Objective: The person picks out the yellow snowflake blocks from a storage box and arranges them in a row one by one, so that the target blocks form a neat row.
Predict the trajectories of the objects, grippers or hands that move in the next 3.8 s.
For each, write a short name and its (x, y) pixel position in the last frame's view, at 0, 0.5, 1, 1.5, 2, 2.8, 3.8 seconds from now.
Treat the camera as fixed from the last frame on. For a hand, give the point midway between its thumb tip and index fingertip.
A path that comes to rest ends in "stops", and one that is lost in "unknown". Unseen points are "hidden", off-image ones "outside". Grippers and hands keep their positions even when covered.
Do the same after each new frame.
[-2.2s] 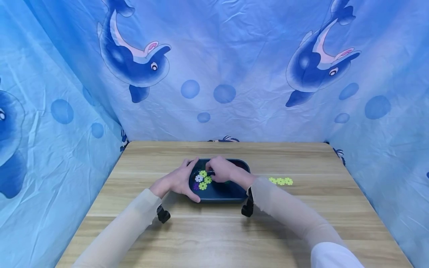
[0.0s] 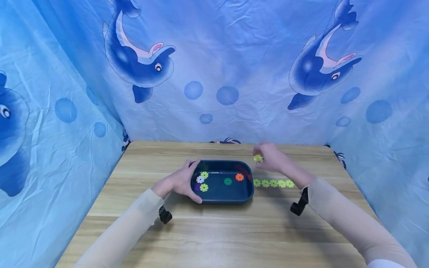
yellow snowflake block: (258, 159) (279, 162) (292, 171) (296, 177) (297, 180) (295, 180) hidden
right hand: (252, 161) (274, 165) (286, 172) (292, 180) (293, 182) (291, 180) (260, 160)

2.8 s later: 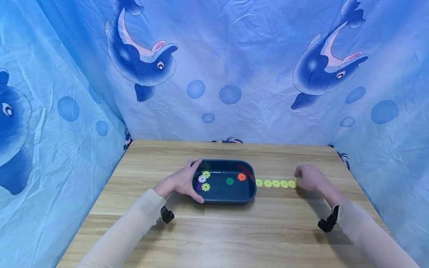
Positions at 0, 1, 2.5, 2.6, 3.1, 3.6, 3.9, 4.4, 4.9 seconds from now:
yellow snowflake block: (206, 187) (206, 187) (206, 187) (206, 187) (207, 187) (208, 186) (216, 178) (235, 163) (253, 162)
right hand: (294, 180) (262, 160) (199, 186) (199, 188) (199, 191) (202, 189) (209, 182) (228, 165) (248, 165)

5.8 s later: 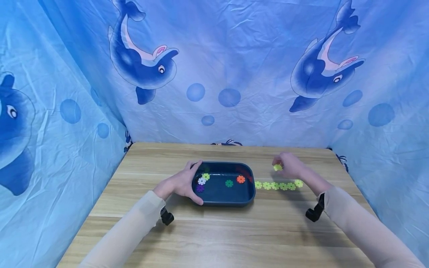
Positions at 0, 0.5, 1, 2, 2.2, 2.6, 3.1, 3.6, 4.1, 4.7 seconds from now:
yellow snowflake block: (278, 167) (285, 171) (293, 173) (304, 179) (305, 180) (305, 183) (306, 184) stops
right hand: (273, 170) (281, 173) (290, 175) (301, 181) (302, 183) (304, 186) (305, 188) (305, 188) (300, 178) (283, 166)

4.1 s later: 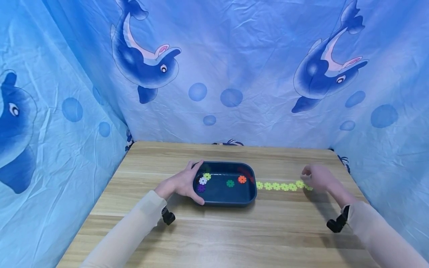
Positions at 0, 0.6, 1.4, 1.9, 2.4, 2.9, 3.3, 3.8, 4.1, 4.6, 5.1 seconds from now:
yellow snowflake block: (207, 176) (207, 176) (207, 176) (207, 176) (207, 176) (207, 177) (212, 181) (213, 183) (215, 181) (225, 174) (236, 167)
right hand: (301, 179) (285, 167) (241, 158) (223, 163) (210, 171) (202, 178) (205, 183) (206, 186) (208, 185) (217, 176) (228, 169)

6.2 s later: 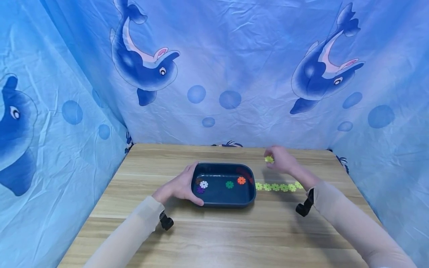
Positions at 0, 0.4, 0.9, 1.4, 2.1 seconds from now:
yellow snowflake block: (269, 159) (282, 164) (295, 167) (306, 172) (312, 178)
right hand: (263, 161) (277, 166) (289, 169) (301, 174) (308, 180)

